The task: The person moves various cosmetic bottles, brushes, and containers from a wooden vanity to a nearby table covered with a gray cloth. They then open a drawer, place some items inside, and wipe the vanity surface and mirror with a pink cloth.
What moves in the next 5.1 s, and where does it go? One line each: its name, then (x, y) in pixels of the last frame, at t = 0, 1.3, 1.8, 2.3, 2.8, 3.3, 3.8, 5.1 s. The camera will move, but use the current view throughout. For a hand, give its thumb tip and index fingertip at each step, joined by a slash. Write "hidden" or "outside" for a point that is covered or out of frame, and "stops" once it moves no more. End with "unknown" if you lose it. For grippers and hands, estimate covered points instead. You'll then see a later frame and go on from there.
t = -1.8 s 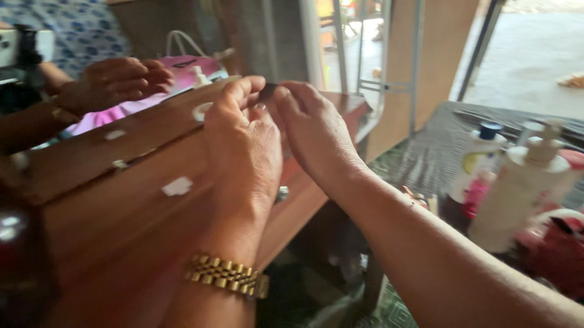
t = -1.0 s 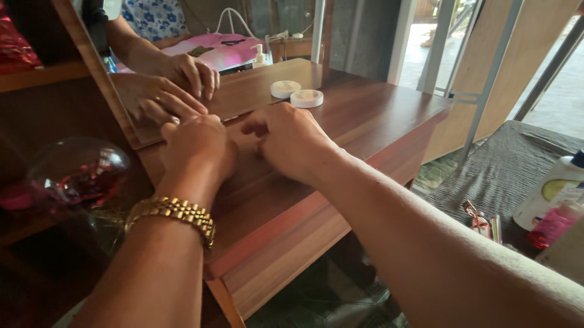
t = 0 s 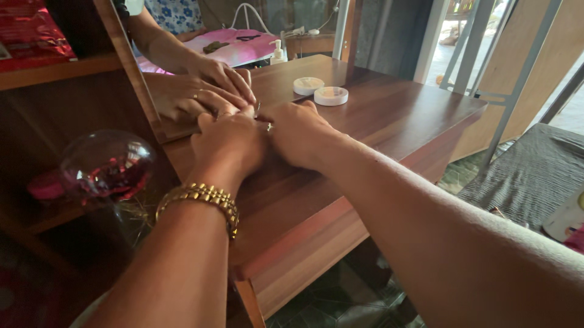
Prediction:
small clear packet: hidden hidden hidden (301, 146) (381, 168) (484, 197) (541, 222) hidden
white paper scrap: hidden (342, 144) (349, 154) (357, 158) (446, 167) (521, 198) (568, 206) hidden
left hand: (256, 129)/(254, 103) (286, 141)/(282, 133) (281, 146)/(258, 141) (299, 140)/(291, 147) (394, 158)/(406, 158) (470, 176)/(467, 187) (490, 184)/(493, 194) (580, 237)/(571, 246)
right hand: (275, 133)/(261, 120) (319, 124)/(315, 112) (328, 134)/(321, 123) (333, 137)/(327, 120) (426, 136)/(417, 117) (501, 168)/(488, 151) (545, 171)/(536, 156) outside/(581, 229)

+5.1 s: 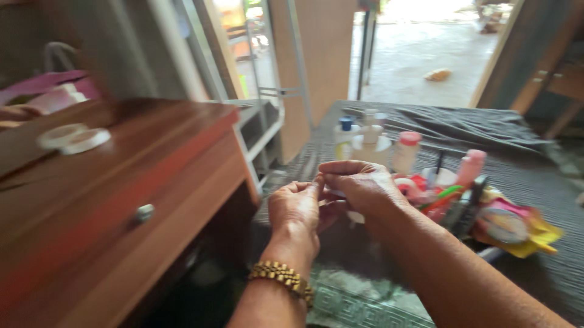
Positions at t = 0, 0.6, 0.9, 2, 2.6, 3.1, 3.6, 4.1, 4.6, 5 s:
round white cosmetic container: (86, 141) (86, 141) (86, 141) (86, 141) (86, 141) (86, 141) (86, 141) (88, 143) (94, 146) (157, 140)
thin black hairpin: (11, 188) (11, 188) (11, 188) (11, 188) (11, 188) hidden hidden hidden (24, 179) hidden
left hand: (320, 178)/(320, 186) (403, 181)/(385, 178) (393, 177)/(386, 177) (388, 175)/(388, 178) (308, 133)/(315, 133) (84, 151)/(89, 142) (64, 164)/(75, 167) (30, 156)/(48, 161) outside/(18, 169) (66, 173)/(77, 180)
right hand: (326, 176)/(322, 172) (397, 179)/(402, 176) (405, 179)/(399, 172) (400, 168)/(399, 166) (340, 135)/(334, 125) (128, 148)/(127, 133) (84, 151)/(102, 116) (89, 153)/(101, 136) (84, 151)/(109, 130) (142, 148)/(170, 117)

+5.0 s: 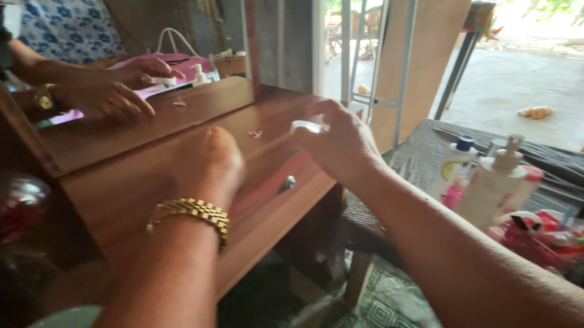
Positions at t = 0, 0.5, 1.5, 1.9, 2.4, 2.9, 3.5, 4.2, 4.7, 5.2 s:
round white cosmetic container: (309, 128) (470, 175) (554, 231) (558, 232) (563, 233) (563, 233) (563, 233) (563, 233) (563, 233) hidden
thin black hairpin: hidden hidden (520, 217) (511, 221) (471, 247) hidden hidden hidden hidden hidden
left hand: (219, 140)/(221, 148) (410, 171)/(409, 178) (502, 233)/(496, 224) (484, 232)/(483, 229) (446, 245)/(437, 231) (435, 251)/(433, 238) (476, 220)/(475, 210) (459, 205)/(461, 206) (396, 172)/(396, 177) (285, 140)/(284, 134)
right hand: (294, 132)/(314, 108) (460, 181)/(481, 157) (538, 233)/(543, 209) (527, 217)/(517, 205) (475, 253)/(470, 250) (479, 242)/(477, 245) (547, 209)/(535, 209) (534, 204)/(527, 197) (410, 188)/(399, 170) (299, 177)/(289, 133)

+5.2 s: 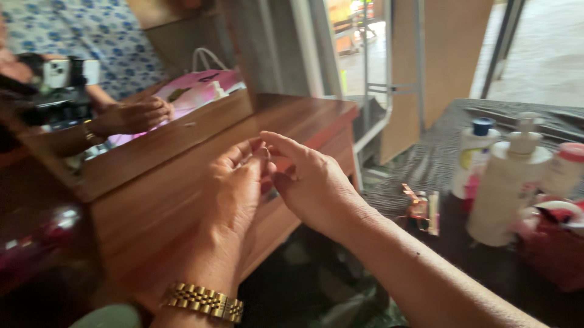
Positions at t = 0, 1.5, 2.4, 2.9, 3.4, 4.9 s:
pale green bowl: (105, 320) (105, 320) outside outside (400, 291) outside
left hand: (265, 145)/(269, 137) outside/(13, 267) outside (116, 326)/(130, 320) (377, 230)/(360, 238) outside
right hand: (279, 178)/(269, 137) (9, 319)/outside (157, 324)/(164, 317) outside (413, 246)/(395, 245) outside

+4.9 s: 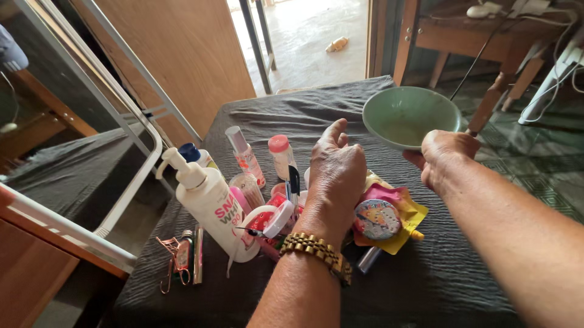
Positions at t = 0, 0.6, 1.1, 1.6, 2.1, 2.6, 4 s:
pale green bowl: (411, 118) (394, 142) (385, 143) (385, 143) hidden hidden hidden
wooden drawer: (27, 278) (27, 278) (27, 278) (27, 278) (27, 278) outside outside
left hand: (354, 154)/(342, 124) (357, 153)/(343, 128) (333, 142)/(321, 127) (101, 165)/(110, 145) outside outside outside
right hand: (427, 144)/(426, 135) (409, 155)/(413, 150) (420, 140)/(433, 137) (206, 117)/(206, 115) outside outside outside

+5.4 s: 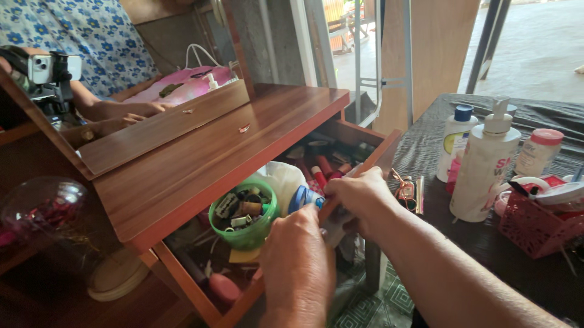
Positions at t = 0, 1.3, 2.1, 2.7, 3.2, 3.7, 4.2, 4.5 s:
wooden drawer: (333, 211) (332, 236) stops
green plastic tub of small items: (243, 215) (262, 204) (267, 209) (275, 218) stops
white bottle with blue cap: (290, 190) (294, 194) (307, 206) stops
left hand: (310, 231)/(318, 220) (299, 227)/(228, 178) (271, 197)/(248, 190) (226, 116)/(227, 103) (231, 122)/(207, 111) (249, 134)/(224, 130) (241, 163)/(182, 157) (161, 152)/(112, 164)
right hand: (327, 188)/(339, 187) (304, 203)/(297, 186) (281, 171)/(280, 168) (234, 125)/(229, 110) (244, 115)/(249, 101) (252, 128)/(259, 110) (221, 153)/(222, 134) (159, 150)/(163, 127)

